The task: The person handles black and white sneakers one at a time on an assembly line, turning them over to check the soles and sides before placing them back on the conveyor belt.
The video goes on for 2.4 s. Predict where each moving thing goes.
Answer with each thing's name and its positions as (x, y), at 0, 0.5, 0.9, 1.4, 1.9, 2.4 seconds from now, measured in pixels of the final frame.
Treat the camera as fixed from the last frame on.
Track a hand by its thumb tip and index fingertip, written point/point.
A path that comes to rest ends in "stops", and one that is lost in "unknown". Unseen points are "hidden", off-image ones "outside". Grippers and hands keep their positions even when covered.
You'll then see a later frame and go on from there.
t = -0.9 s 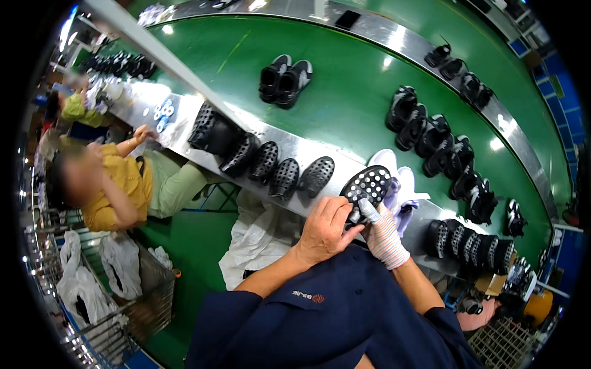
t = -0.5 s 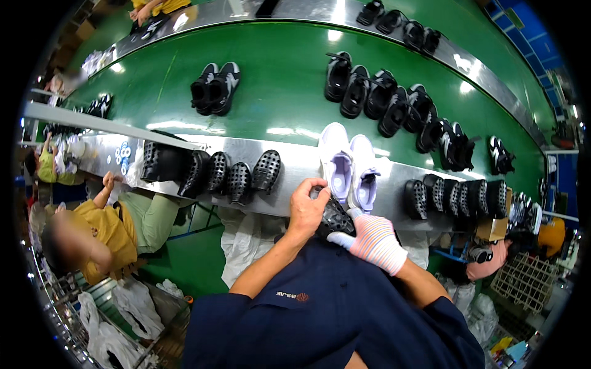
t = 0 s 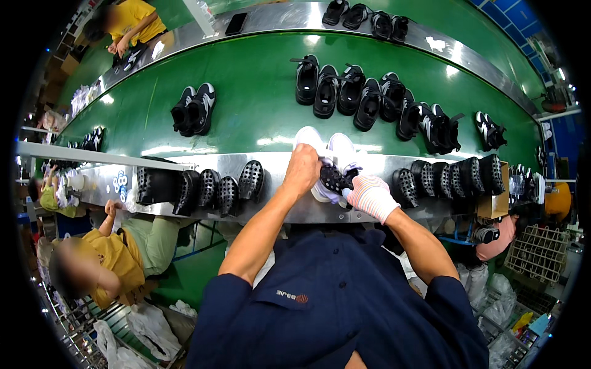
white sneaker with lavender lining: (315, 163) (316, 170) (324, 171) (325, 166) (326, 167) (318, 155)
left hand: (320, 164)/(317, 155) (329, 168)/(328, 162) (334, 169)/(333, 165) (327, 187)/(311, 157) (321, 193)/(313, 170) (346, 196)/(338, 185)
right hand: (350, 194)/(357, 194) (329, 181)/(337, 173) (333, 189)/(335, 186) (338, 192)/(346, 185) (338, 185)/(346, 183) (375, 166)/(380, 163)

